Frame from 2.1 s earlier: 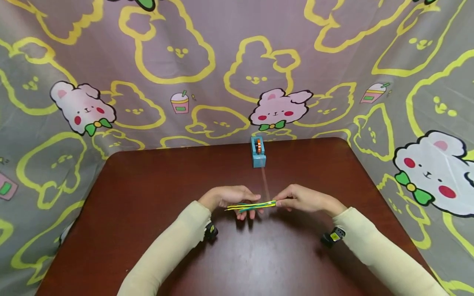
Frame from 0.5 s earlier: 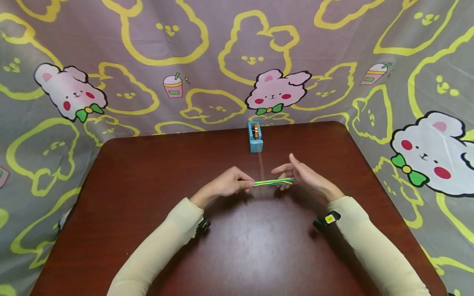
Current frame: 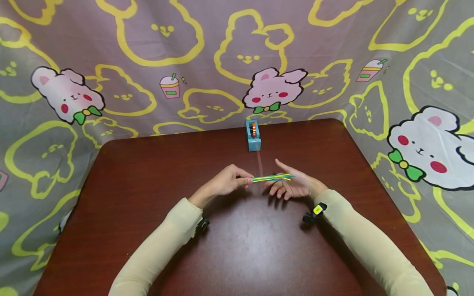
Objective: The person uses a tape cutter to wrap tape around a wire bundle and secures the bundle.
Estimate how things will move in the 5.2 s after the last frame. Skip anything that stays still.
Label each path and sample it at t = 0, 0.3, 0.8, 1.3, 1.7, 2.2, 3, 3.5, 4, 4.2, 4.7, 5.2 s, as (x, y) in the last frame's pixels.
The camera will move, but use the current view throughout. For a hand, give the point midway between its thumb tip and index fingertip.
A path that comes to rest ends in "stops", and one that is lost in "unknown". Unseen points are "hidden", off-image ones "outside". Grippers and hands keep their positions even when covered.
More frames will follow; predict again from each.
left hand: (253, 182) (253, 182) (254, 182) (253, 182) (254, 182) (250, 168) (255, 179) (255, 183) (253, 182) (252, 180) (253, 178) (254, 177)
right hand: (271, 174) (268, 178) (269, 183) (268, 185) (269, 184) (270, 183) (268, 183) (269, 181) (268, 180) (269, 175) (278, 154) (268, 171)

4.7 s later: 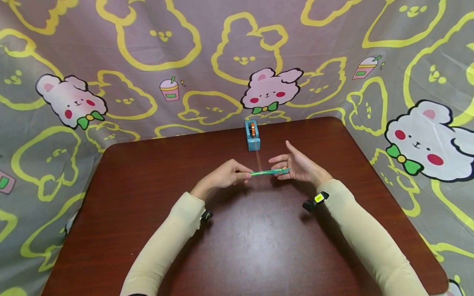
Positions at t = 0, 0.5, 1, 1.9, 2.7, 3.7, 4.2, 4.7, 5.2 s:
left hand: (252, 177) (253, 176) (254, 175) (253, 175) (251, 165) (255, 171) (254, 172) (250, 172) (249, 168)
right hand: (276, 153) (267, 169) (266, 174) (266, 175) (267, 175) (266, 171) (265, 169) (263, 169) (273, 136)

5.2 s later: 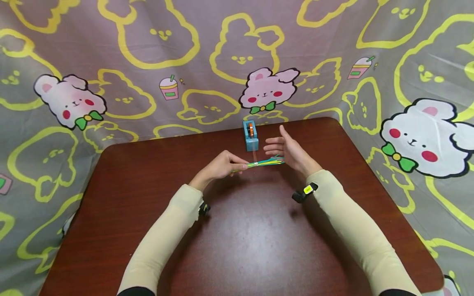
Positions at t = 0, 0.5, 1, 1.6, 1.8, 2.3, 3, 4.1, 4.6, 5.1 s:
left hand: (248, 167) (248, 165) (250, 165) (249, 164) (249, 163) (242, 149) (247, 155) (247, 164) stops
right hand: (271, 135) (266, 149) (262, 162) (262, 164) (263, 163) (263, 163) (262, 164) (265, 141) (267, 149) (260, 158)

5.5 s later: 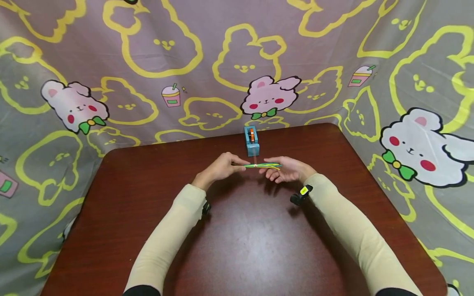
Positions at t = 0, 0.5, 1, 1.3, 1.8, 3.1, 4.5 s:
left hand: (248, 167) (250, 166) (247, 160) (244, 152) (248, 160) (244, 162) (244, 160)
right hand: (263, 167) (266, 163) (266, 161) (266, 159) (267, 160) (271, 145) (269, 155)

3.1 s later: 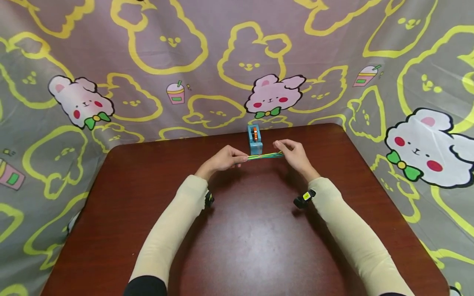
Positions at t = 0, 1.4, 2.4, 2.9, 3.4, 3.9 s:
left hand: (248, 160) (247, 159) (245, 143) (248, 153) (249, 158) (247, 157)
right hand: (274, 144) (272, 154) (271, 152) stops

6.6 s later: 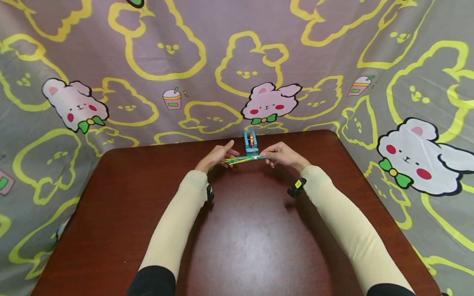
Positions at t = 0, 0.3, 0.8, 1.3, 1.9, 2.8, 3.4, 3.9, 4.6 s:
left hand: (236, 148) (240, 152) (244, 160) stops
right hand: (261, 157) (261, 157) (262, 157) (260, 153) (270, 146) (262, 155) stops

